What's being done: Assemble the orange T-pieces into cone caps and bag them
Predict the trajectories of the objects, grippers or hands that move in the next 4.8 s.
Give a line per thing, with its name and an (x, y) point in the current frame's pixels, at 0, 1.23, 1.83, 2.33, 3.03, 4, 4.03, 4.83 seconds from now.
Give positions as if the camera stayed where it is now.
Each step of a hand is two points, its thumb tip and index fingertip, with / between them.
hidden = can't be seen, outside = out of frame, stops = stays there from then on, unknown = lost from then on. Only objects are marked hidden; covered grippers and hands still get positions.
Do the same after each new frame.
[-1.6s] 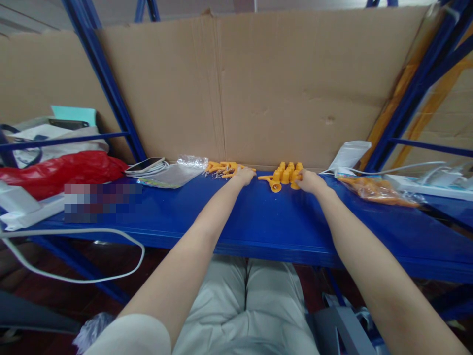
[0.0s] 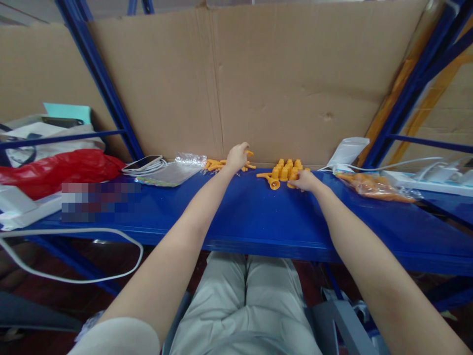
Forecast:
orange T-handle corkscrew: (247, 154) (239, 182) (240, 177) stops
orange cone cap: (293, 179) (289, 180) (283, 173) (273, 176) (268, 176) (268, 177) (266, 177) (264, 177)
left hand: (245, 152)/(249, 147) (229, 182)/(236, 178) (233, 179)/(237, 172) (233, 180)/(236, 173) (237, 181)/(239, 175) (241, 182)/(242, 174) stops
right hand: (288, 182)/(292, 183) (285, 186)/(288, 186) (282, 181)/(281, 172) (273, 182)/(273, 174) (270, 182)/(271, 175) (269, 181)/(271, 175) (268, 182)/(270, 175) (264, 166)/(271, 183)

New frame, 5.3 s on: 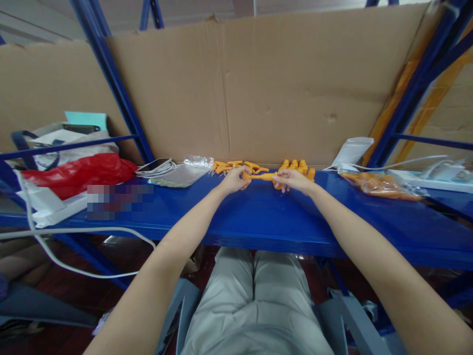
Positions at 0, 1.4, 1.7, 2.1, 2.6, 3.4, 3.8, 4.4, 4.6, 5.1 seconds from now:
right hand: (267, 177)/(273, 180) (267, 176)/(272, 180) (270, 165)/(274, 183) (268, 173)/(271, 173) (268, 177)/(273, 180) (270, 168)/(281, 182) (269, 167)/(274, 183) (266, 179)/(269, 180) stops

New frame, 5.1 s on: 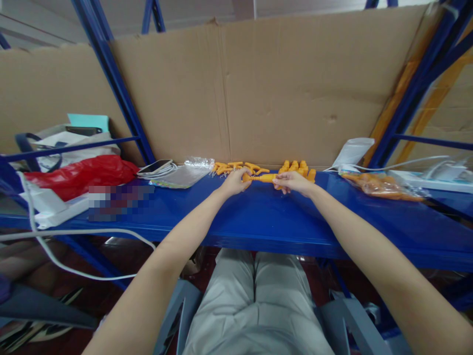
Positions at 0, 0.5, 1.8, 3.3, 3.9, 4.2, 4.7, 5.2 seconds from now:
orange T-handle corkscrew: (249, 178) (249, 178) (268, 176) hidden (268, 176) stops
orange T-handle corkscrew: hidden hidden hidden (246, 182) (246, 182) (246, 182) (251, 183) (256, 171)
orange cone cap: hidden hidden (283, 171) (288, 175) (285, 171) (287, 178) stops
left hand: (249, 182)/(251, 176) (250, 182)/(250, 176) (263, 174)/(268, 174) (280, 176)/(286, 175) (286, 166)/(285, 163) (261, 174)/(265, 166) (244, 189)/(258, 183) (251, 175)/(258, 171)
right hand: (267, 180)/(272, 185) (269, 180)/(270, 184) (280, 188)/(272, 183) (292, 174)/(283, 172) (283, 175)/(284, 173) (285, 177)/(282, 174) (283, 180)/(282, 177) (282, 180)/(281, 178)

